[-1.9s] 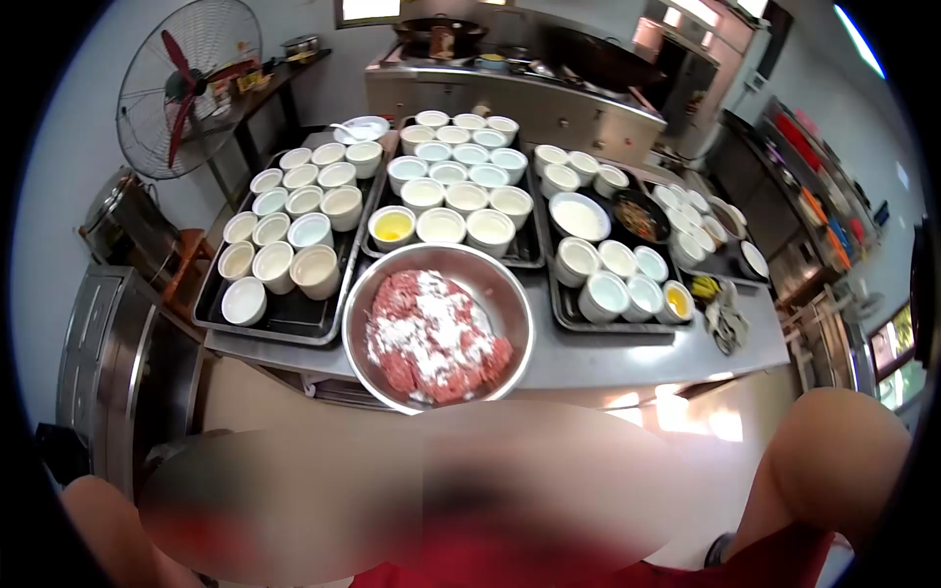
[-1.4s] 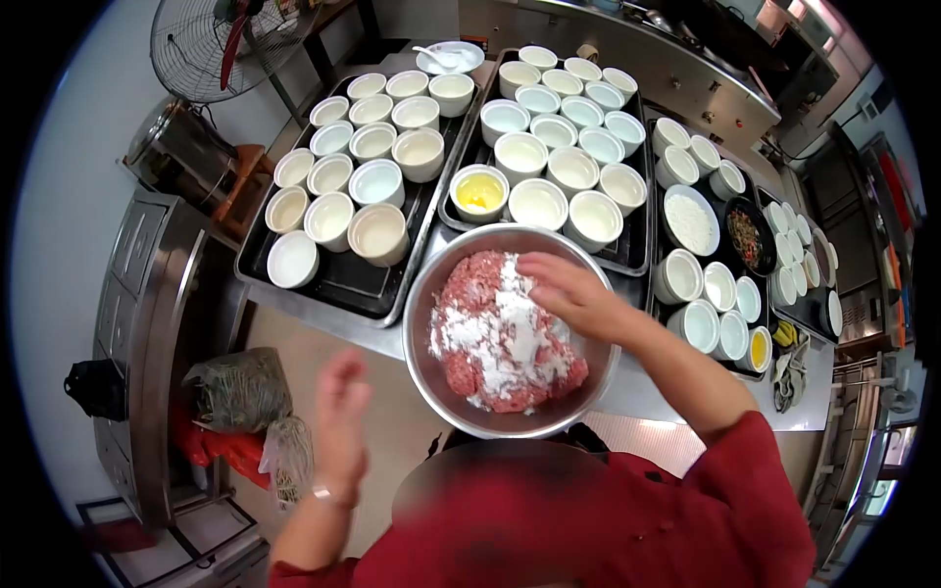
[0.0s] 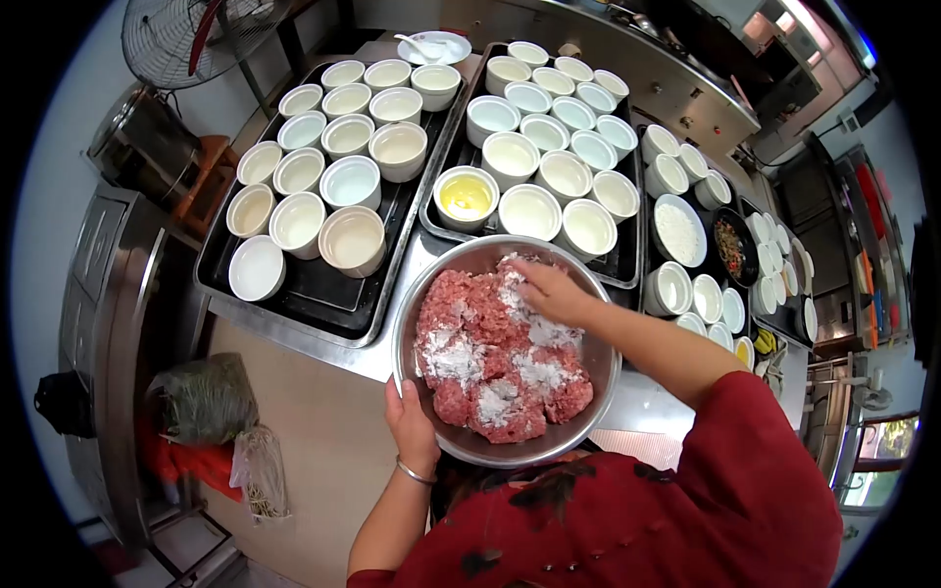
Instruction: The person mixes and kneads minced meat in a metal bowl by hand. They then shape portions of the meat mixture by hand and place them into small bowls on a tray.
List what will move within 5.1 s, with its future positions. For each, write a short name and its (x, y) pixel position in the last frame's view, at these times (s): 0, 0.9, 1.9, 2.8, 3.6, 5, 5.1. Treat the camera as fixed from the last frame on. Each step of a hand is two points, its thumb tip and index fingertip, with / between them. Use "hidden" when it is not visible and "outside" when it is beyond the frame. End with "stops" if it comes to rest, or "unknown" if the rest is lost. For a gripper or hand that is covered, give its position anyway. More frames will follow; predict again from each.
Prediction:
large steel mixing bowl: (507, 350) (509, 354) (523, 357) (531, 355) stops
minced meat mixture: (500, 353) (500, 368) (522, 371) (527, 355) (535, 349) stops
left hand: (405, 380)/(408, 362) (408, 385)/(404, 366) (422, 372)/(422, 354) (415, 396)/(422, 399) (125, 243)/(130, 244) (233, 60)/(237, 63) (237, 57)/(241, 60)
right hand: (517, 294)/(508, 269) (499, 347)/(492, 341) (548, 393)/(549, 383) (550, 400)/(520, 385) (570, 285)/(577, 297) outside outside

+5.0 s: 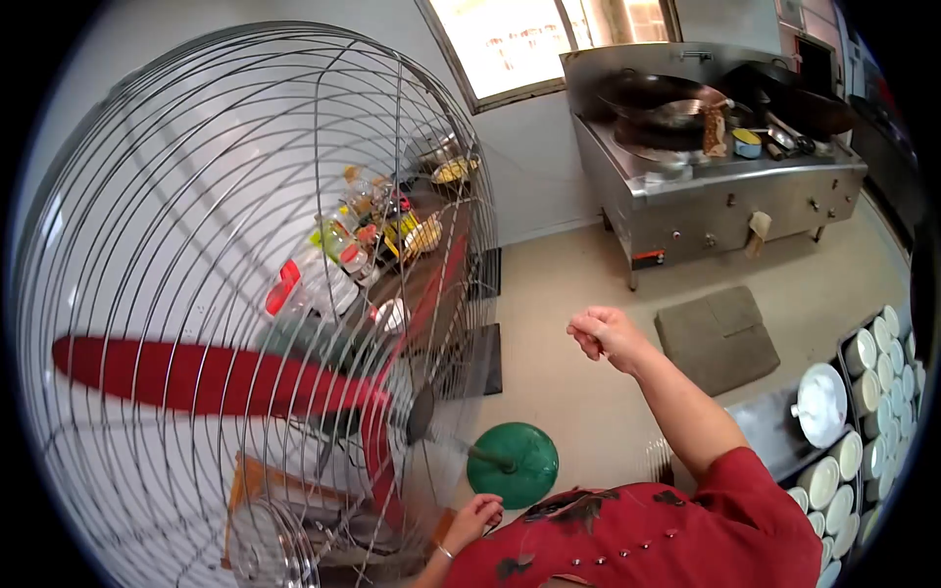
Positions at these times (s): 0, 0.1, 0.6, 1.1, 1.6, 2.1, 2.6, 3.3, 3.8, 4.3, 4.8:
left hand: (493, 505)/(498, 502) (487, 488)/(490, 484) (489, 417)/(492, 415) (496, 359)/(492, 360) (593, 353)/(590, 357) (613, 344)/(610, 351) (579, 474)/(571, 476) outside unknown
right hand: (574, 319)/(577, 333) (546, 267)/(550, 281) (429, 185)/(437, 192) (334, 270)/(331, 278) (298, 326)/(302, 331) (289, 325)/(296, 336) (392, 242)/(388, 252) (510, 501)/(515, 493) outside unknown

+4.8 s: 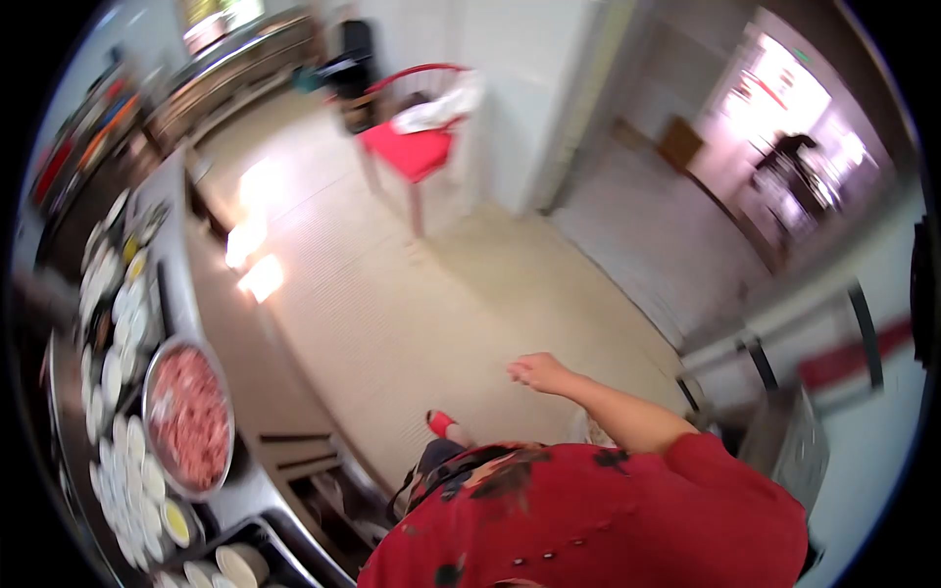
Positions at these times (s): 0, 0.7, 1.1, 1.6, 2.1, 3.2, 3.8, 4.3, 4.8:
minced meat mixture: (190, 416) (190, 416) (188, 417) (211, 422) (210, 427) (211, 415) (213, 419) stops
left hand: (420, 547)/(353, 436) (94, 248)/(64, 232) unknown
right hand: (510, 370)/(513, 380) (239, 256)/(252, 261) (160, 380)/(152, 383) (156, 410)/(166, 412) (202, 420)/(203, 442) (194, 393)/(201, 412) (168, 421)/(173, 433) (204, 401)/(209, 424) (195, 424)/(202, 441)

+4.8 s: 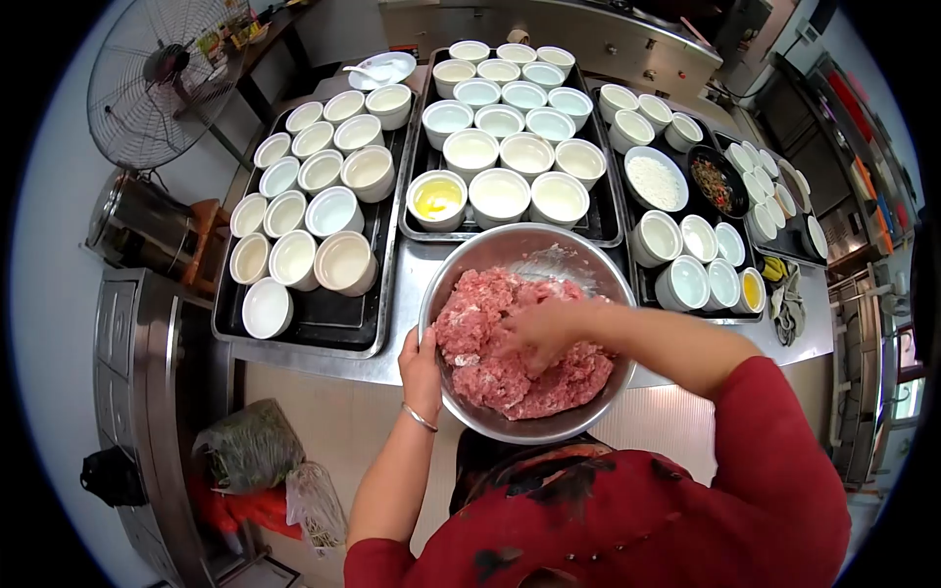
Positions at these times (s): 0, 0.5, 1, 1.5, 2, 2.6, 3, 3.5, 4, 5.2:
minced meat mixture: (522, 345) (526, 346) (527, 339) (529, 337) (520, 345) (523, 341) (536, 349) (524, 338) (527, 347) (497, 327)
left hand: (428, 329)/(439, 322) (421, 324)/(438, 321) (425, 323)/(436, 325) (433, 300)/(442, 302) stops
right hand: (522, 350)/(502, 338) (465, 371)/(474, 354) (525, 360)/(499, 348) (563, 278)/(564, 265) (513, 393)/(493, 365) (503, 256)/(505, 260) (509, 375)/(514, 368) (526, 351)/(519, 339) (572, 316)/(579, 304) (532, 357)/(531, 340)

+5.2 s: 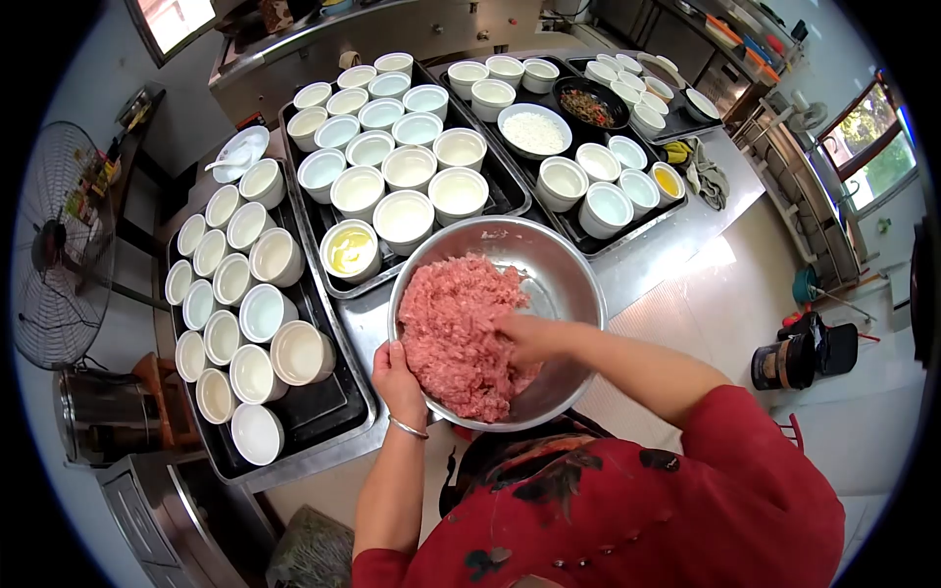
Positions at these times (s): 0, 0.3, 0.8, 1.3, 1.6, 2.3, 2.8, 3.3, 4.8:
minced meat mixture: (465, 337) (470, 335) (467, 341) (476, 339) (479, 334) (486, 352) (490, 357) (494, 345) (484, 322)
left hand: (395, 343)/(403, 340) (395, 342)/(402, 338) (393, 336)/(401, 332) (381, 346)/(397, 340) (431, 406)/(435, 399) (390, 350)/(396, 348) (461, 421)/(463, 413) (421, 410)/(421, 408) (405, 372)/(390, 364)
right hand: (510, 345)/(500, 331) (485, 282)/(481, 282) (428, 280)/(429, 295) (506, 349)/(497, 339) (461, 273)/(461, 276) (523, 353)/(493, 348) (439, 340)/(438, 337) (515, 383)/(500, 381) (511, 333)/(485, 333)

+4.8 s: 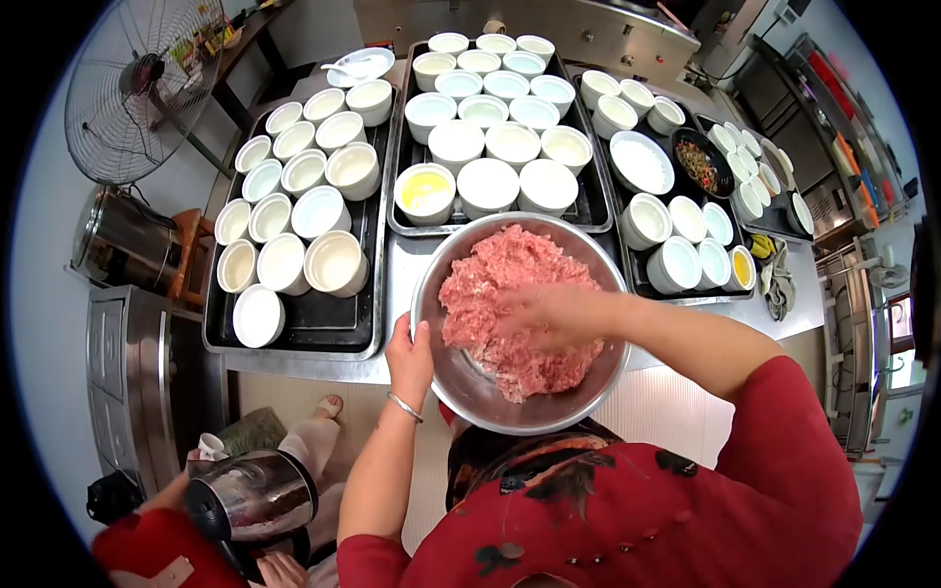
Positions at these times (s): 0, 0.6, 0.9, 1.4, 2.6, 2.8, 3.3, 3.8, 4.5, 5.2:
minced meat mixture: (519, 312) (519, 347) (520, 335) (507, 335) (519, 312) (521, 306) (513, 298) (515, 329) (527, 320) (506, 330)
left hand: (424, 323)/(413, 310) (420, 320)/(417, 309) (421, 319)/(418, 307) (411, 331)/(419, 334) (410, 311)/(414, 319) (410, 310)/(412, 319) (411, 312)/(413, 320) (411, 305)/(413, 315) (415, 302)/(413, 315) (418, 297)/(414, 309)
right hand: (539, 334)/(515, 323) (506, 341)/(501, 328) (542, 365)/(523, 351) (450, 272)/(456, 277) (453, 366)/(461, 361) (550, 397)/(542, 388) (525, 338)/(505, 321) (460, 337)/(468, 328) (518, 307)/(516, 303) (488, 369)/(491, 322)

